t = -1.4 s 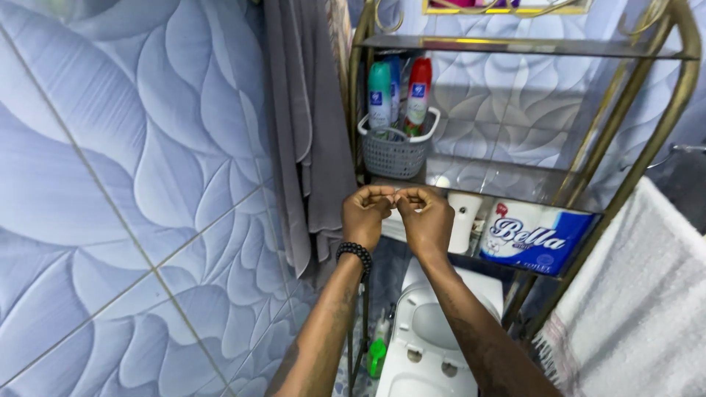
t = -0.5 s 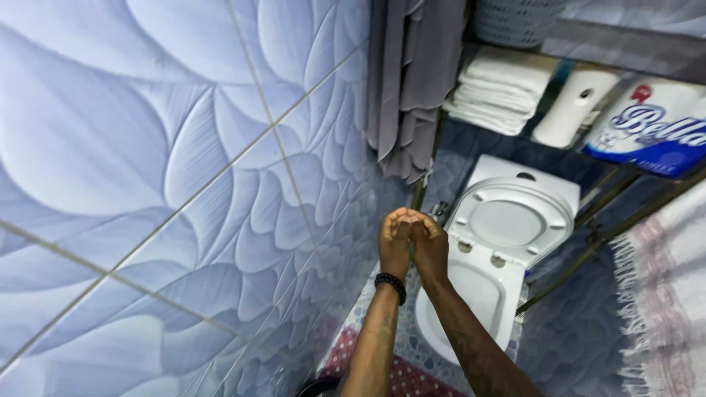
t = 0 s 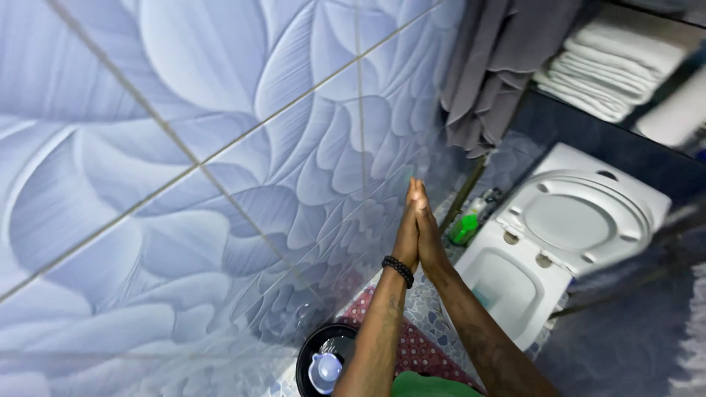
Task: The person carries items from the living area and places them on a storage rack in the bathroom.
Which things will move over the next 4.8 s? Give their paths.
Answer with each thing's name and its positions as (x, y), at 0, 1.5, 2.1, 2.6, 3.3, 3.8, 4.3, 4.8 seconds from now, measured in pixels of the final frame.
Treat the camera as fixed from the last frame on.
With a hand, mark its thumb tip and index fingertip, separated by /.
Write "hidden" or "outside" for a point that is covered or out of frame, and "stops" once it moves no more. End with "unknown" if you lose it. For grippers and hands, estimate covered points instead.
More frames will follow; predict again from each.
left hand: (414, 195)/(411, 179) outside/(191, 388) outside outside outside outside outside outside
right hand: (422, 203)/(420, 184) outside/(202, 377) outside outside outside outside outside outside

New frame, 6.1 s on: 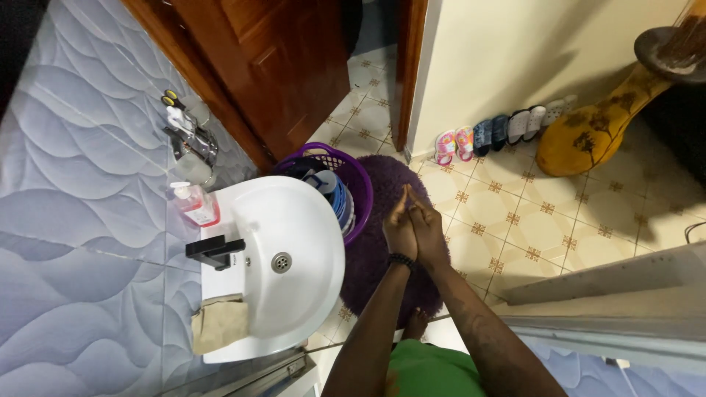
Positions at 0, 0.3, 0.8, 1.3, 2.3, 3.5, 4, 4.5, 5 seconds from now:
left hand: (406, 213)/(406, 189) (422, 195)/(421, 173) (440, 174)/(439, 158) (437, 140)/(436, 116) (434, 103)/(438, 86) (561, 59)/(569, 44) (600, 35)/(616, 20) (620, 27)/(637, 19) (665, 38)/(683, 31)
right hand: (413, 208)/(408, 188) (428, 192)/(423, 171) (446, 173)/(440, 156) (441, 136)/(439, 121) (440, 97)/(440, 84) (568, 53)/(571, 42) (612, 26)/(618, 20) (629, 18)/(641, 15) (671, 36)/(683, 35)

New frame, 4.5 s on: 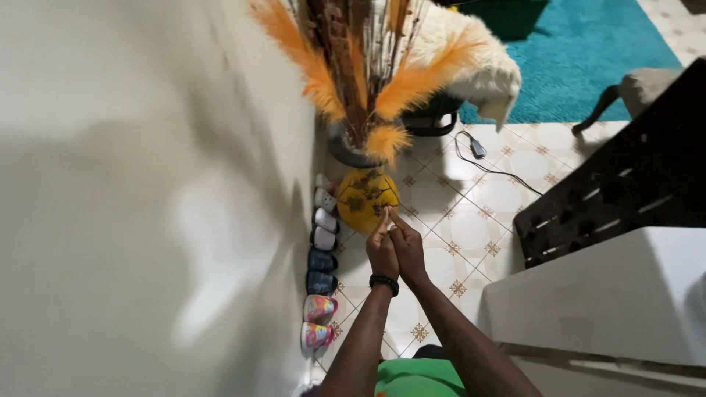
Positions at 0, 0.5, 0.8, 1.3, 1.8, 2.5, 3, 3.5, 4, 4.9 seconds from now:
left hand: (388, 231)/(385, 209) (426, 201)/(425, 181) (456, 174)/(455, 156) (502, 158)/(503, 143) (508, 118)/(511, 104) (519, 76)/(524, 63) (544, 52)/(549, 39) (569, 36)/(572, 24) (590, 11)/(597, 1) outside
right hand: (393, 229)/(389, 209) (432, 200)/(429, 184) (463, 171)/(460, 155) (510, 158)/(508, 145) (515, 116)/(514, 106) (524, 74)/(528, 65) (550, 49)/(553, 40) (574, 31)/(576, 23) (594, 6)/outside outside

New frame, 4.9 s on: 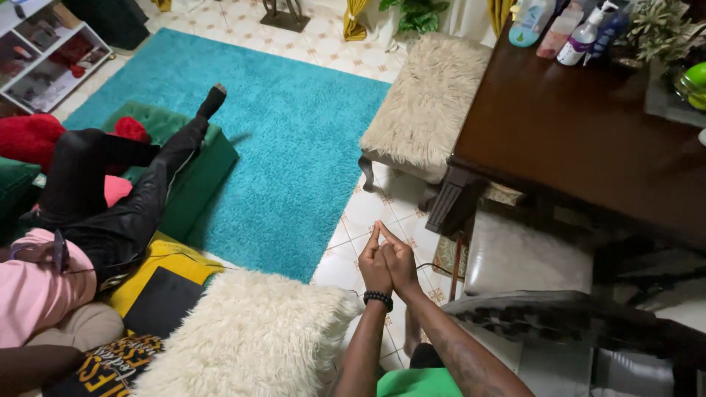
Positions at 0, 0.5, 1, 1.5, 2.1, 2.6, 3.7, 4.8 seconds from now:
left hand: (380, 247)/(375, 223) (383, 189)/(376, 169) (399, 166)/(390, 150) (397, 130)/(392, 113) (341, 60)/(347, 57) (293, 36)/(300, 32) outside outside
right hand: (385, 245)/(379, 224) (384, 186)/(379, 167) (401, 163)/(392, 148) (400, 127)/(395, 112) (350, 59)/(347, 60) (301, 35)/(303, 31) (295, 0)/outside outside

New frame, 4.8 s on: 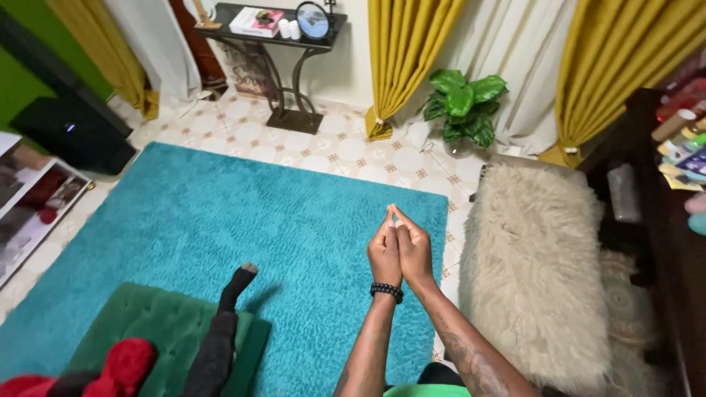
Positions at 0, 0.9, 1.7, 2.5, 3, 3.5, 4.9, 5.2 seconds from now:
left hand: (391, 224)/(389, 210) (427, 161)/(423, 144) (458, 120)/(457, 97) (449, 59)/(456, 39) (459, 53)/(466, 34) (492, 28)/(497, 10) outside outside
right hand: (398, 226)/(394, 206) (433, 155)/(428, 142) (462, 114)/(461, 99) (453, 58)/(458, 44) (464, 48)/(469, 36) (497, 19)/(501, 7) outside outside

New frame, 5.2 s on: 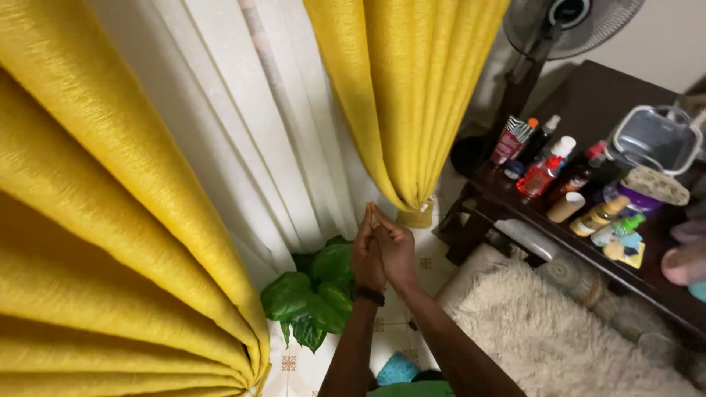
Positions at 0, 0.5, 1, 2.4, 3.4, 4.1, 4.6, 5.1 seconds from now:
left hand: (373, 238)/(368, 204) (381, 225)/(381, 195) (404, 178)/(405, 152) (493, 77)/(504, 54) (559, 32)/(568, 30) (584, 71)/(588, 72) (555, 126)/(555, 128) (523, 173)/(524, 169)
right hand: (377, 225)/(374, 205) (386, 216)/(383, 197) (411, 166)/(408, 151) (495, 70)/(502, 61) (563, 27)/(572, 31) (595, 57)/(586, 68) (565, 124)/(565, 134) (550, 154)/(553, 164)

